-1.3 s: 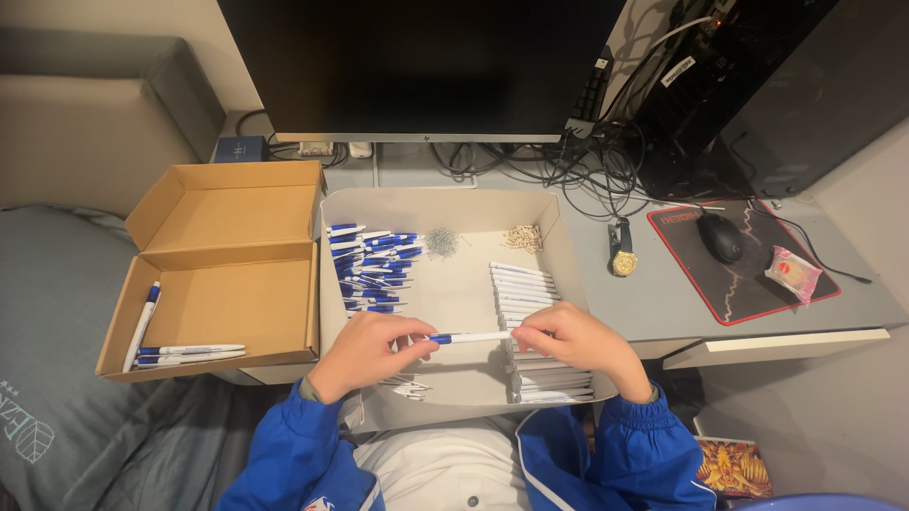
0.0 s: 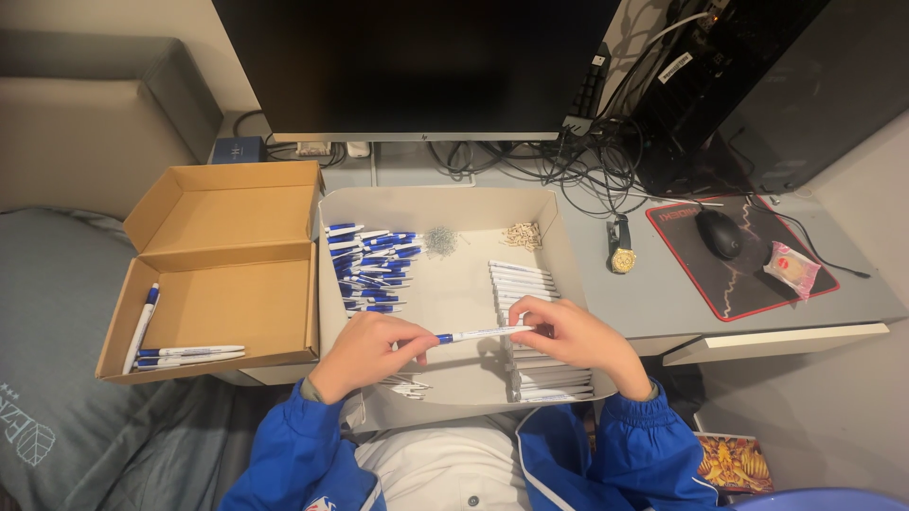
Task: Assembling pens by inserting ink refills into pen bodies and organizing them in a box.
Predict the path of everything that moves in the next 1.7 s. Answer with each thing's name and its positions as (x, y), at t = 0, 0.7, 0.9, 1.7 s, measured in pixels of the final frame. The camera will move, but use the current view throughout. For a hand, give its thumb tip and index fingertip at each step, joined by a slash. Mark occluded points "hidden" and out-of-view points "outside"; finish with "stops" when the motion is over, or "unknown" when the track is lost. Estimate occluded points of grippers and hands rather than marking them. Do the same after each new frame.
right hand: (517, 335)/(511, 326) (519, 319)/(522, 340) (519, 319)/(525, 341) (518, 330)/(516, 328)

